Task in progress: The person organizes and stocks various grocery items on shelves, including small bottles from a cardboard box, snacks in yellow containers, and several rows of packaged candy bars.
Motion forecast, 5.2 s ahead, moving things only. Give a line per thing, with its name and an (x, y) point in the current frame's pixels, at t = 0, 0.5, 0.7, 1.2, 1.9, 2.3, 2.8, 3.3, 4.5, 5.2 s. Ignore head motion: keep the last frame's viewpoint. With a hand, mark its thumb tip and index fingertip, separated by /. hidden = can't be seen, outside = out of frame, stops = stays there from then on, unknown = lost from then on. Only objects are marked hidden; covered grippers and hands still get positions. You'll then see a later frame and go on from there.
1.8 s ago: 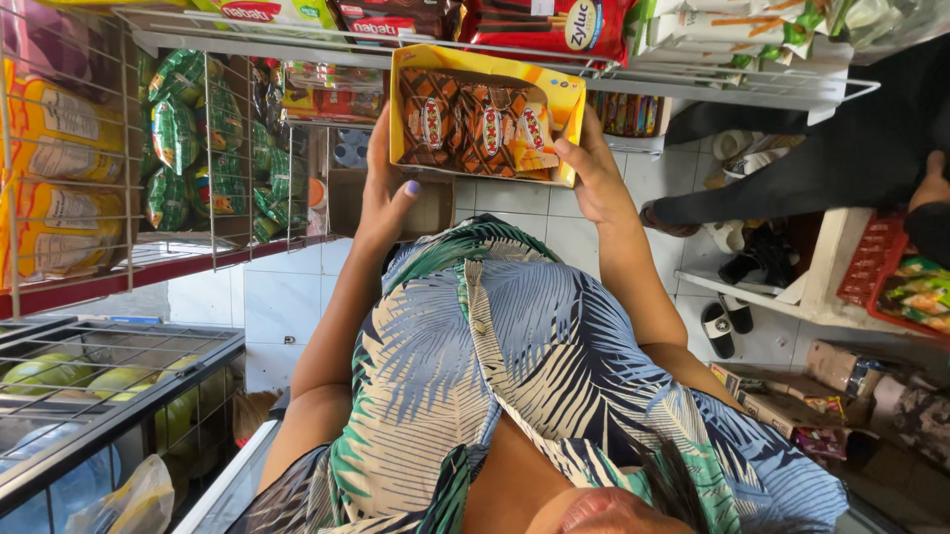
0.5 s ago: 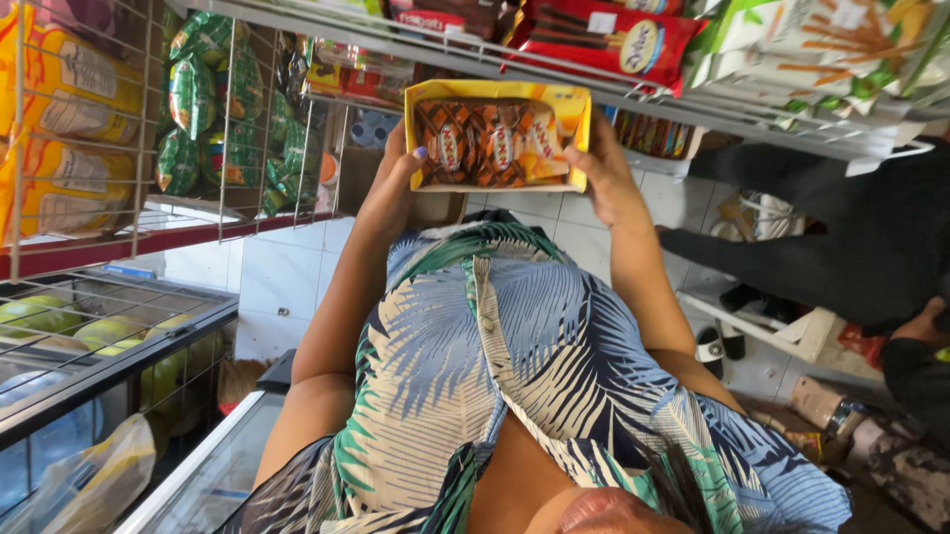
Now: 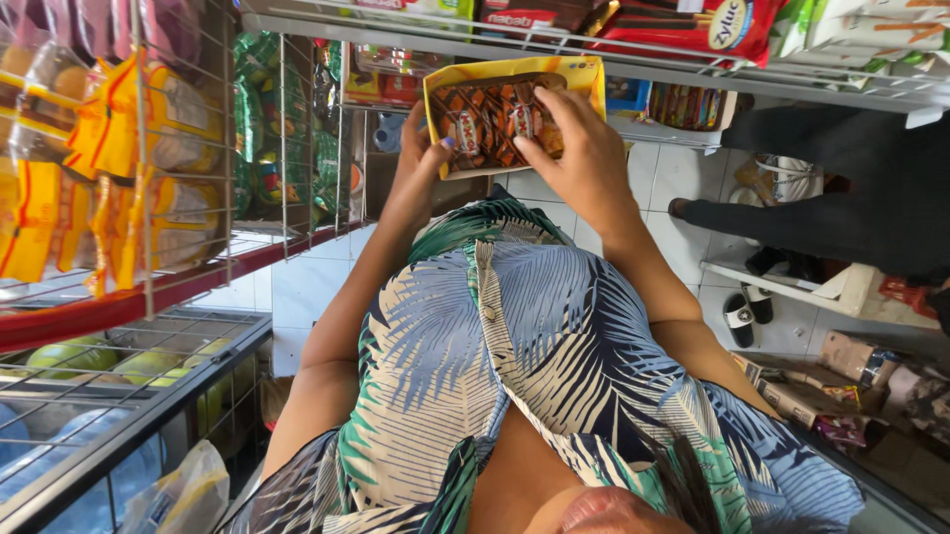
yellow cardboard box of snack packets: (512, 116) (513, 144) (516, 150) (525, 153) (551, 130) (555, 128) (562, 143) (568, 147) (568, 137) (552, 141)
left hand: (447, 143)/(424, 103) (453, 172)/(429, 131) (455, 181)/(432, 133) (461, 179)/(439, 130) (492, 160)/(469, 117) (497, 156)/(471, 115) (507, 163)/(484, 122) (509, 164)/(488, 120) (497, 160)/(482, 117) (479, 162)/(468, 121)
right hand: (526, 138)/(546, 92) (467, 165)/(487, 133) (453, 170)/(471, 140) (476, 172)/(483, 136) (580, 145)/(603, 105) (580, 134)/(607, 95) (601, 145)/(626, 131) (589, 158)/(620, 137) (560, 159)/(568, 126) (602, 149)/(622, 113)

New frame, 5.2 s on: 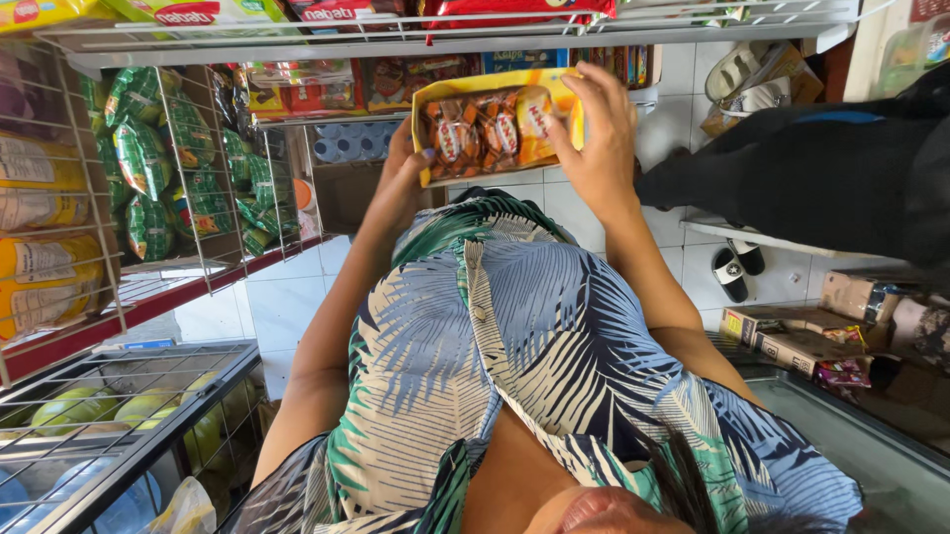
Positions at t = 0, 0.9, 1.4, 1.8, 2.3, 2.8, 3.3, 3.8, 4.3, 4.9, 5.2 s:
yellow cardboard box of snack packets: (497, 126) (454, 137) (466, 144) (470, 152) (479, 145) (505, 120) (555, 82) (564, 80) (561, 76) (566, 60) (574, 75)
left hand: (429, 156)/(416, 117) (393, 148)/(393, 118) (429, 152)/(414, 133) (429, 157)/(412, 140) (433, 154)/(422, 148) (469, 148)/(458, 130) (513, 103)/(506, 70) (512, 107)/(510, 92) (508, 96)/(501, 75) (496, 94)/(494, 68) (507, 110)/(505, 83)
right hand: (544, 127)/(557, 89) (514, 154)/(529, 146) (529, 171)/(537, 139) (529, 182)/(540, 148) (540, 166)/(550, 135) (558, 136)/(568, 117) (605, 96)/(619, 84) (623, 84)/(632, 70) (618, 90)/(631, 64) (632, 63)/(648, 32) (570, 101)/(572, 73)

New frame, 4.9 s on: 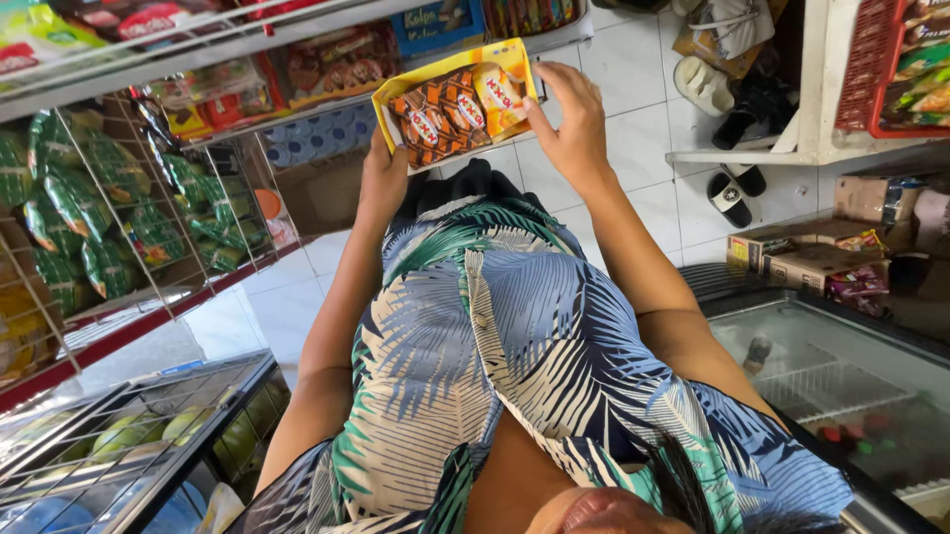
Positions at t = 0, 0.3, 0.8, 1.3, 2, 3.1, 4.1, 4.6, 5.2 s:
yellow cardboard box of snack packets: (457, 105) (470, 118) (484, 143) (488, 141) (495, 123) (465, 125) (467, 141) (466, 148) (482, 143)
left hand: (398, 146)/(391, 117) (414, 161)/(406, 131) (432, 181)/(415, 144) (433, 174)/(417, 134) (434, 153)/(425, 115) (515, 132)/(498, 89) (520, 162)/(508, 110) (519, 173)/(513, 120) (394, 171)/(363, 150)
right hand: (521, 105)/(531, 70) (461, 157)/(456, 129) (455, 180)/(444, 148) (459, 178)/(446, 142) (485, 153)/(477, 117) (544, 110)/(546, 109) (541, 110)/(544, 114) (541, 120)/(537, 115) (553, 122)/(563, 132)

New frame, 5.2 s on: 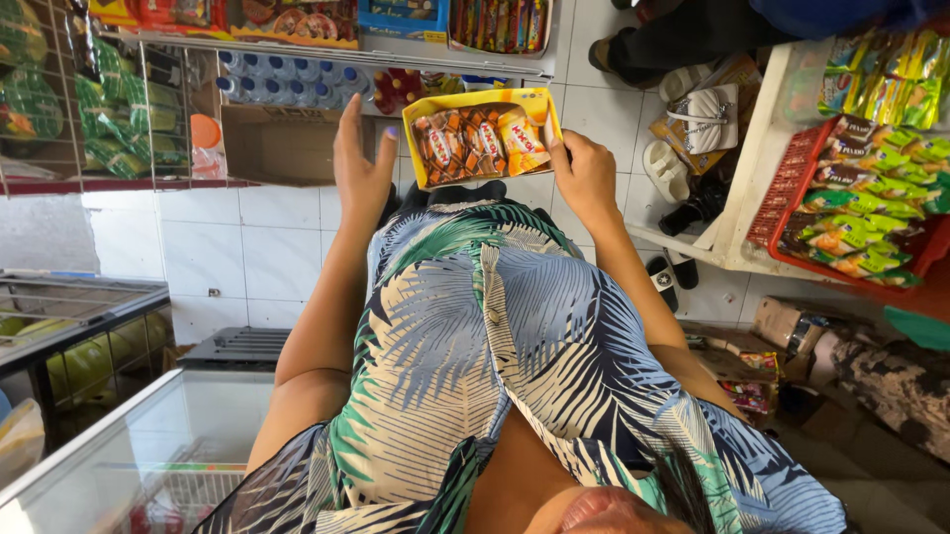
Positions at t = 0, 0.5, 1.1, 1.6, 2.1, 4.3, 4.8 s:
yellow cardboard box of snack packets: (482, 138) (488, 138) (482, 120) (446, 98) (436, 72) (459, 63) (464, 69)
left hand: (390, 135)/(366, 104) (437, 157)/(428, 140) (437, 145)/(418, 125) (405, 123)/(387, 98) (384, 88)/(376, 59) (397, 71)/(404, 62) (401, 77)/(406, 66)
right hand: (552, 139)/(558, 152) (552, 143)/(559, 146) (547, 122)/(555, 124) (510, 102)/(521, 104) (498, 92)/(511, 95) unknown

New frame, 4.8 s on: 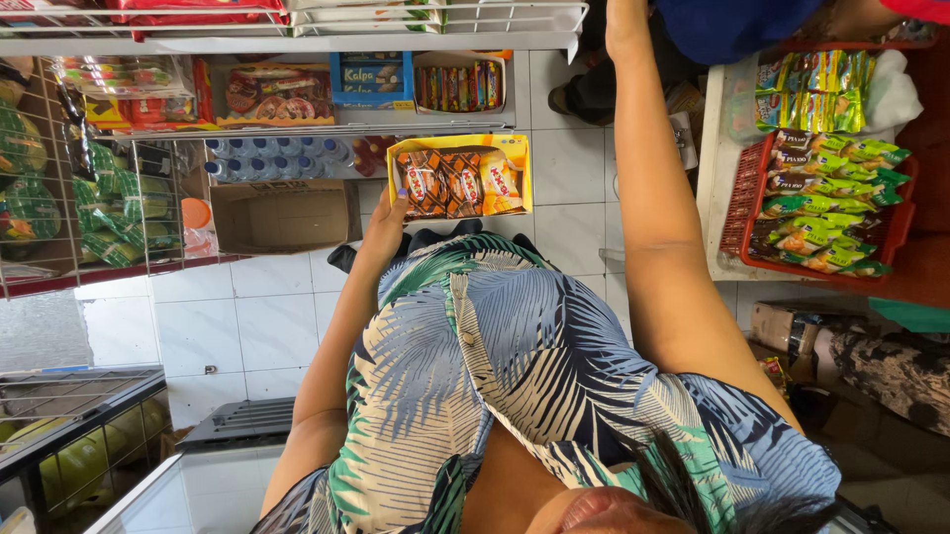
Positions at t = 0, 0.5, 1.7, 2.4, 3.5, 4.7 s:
yellow cardboard box of snack packets: (460, 177) (463, 180) (455, 173) (473, 174) (404, 180) (394, 119)
left hand: (402, 194)/(404, 180) (406, 196)/(406, 182) (400, 189)/(397, 168) (375, 196)/(358, 175) (361, 192)/(359, 178) (362, 123)/(358, 115)

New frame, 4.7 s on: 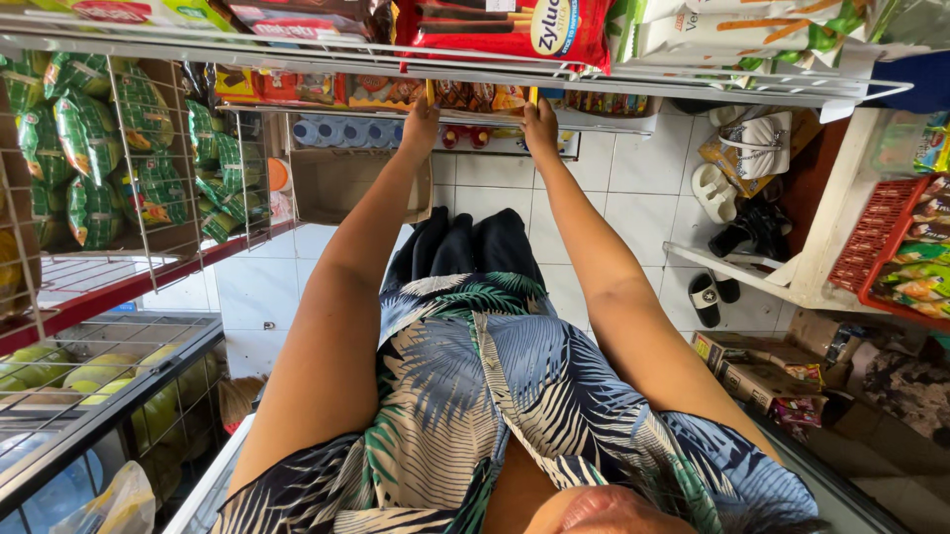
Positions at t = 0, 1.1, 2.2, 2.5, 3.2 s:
yellow cardboard box of snack packets: (481, 95) (515, 68) (515, 68) (515, 68) hidden
red Zyluc biscuit stick packet: (508, 27) (508, 27) outside outside outside
left hand: (440, 93)/(435, 83) (449, 148)/(446, 119) (562, 17)/outside (559, 22)/outside (566, 16)/outside
right hand: (524, 88)/(520, 88) (567, 127)/(580, 88) outside outside outside

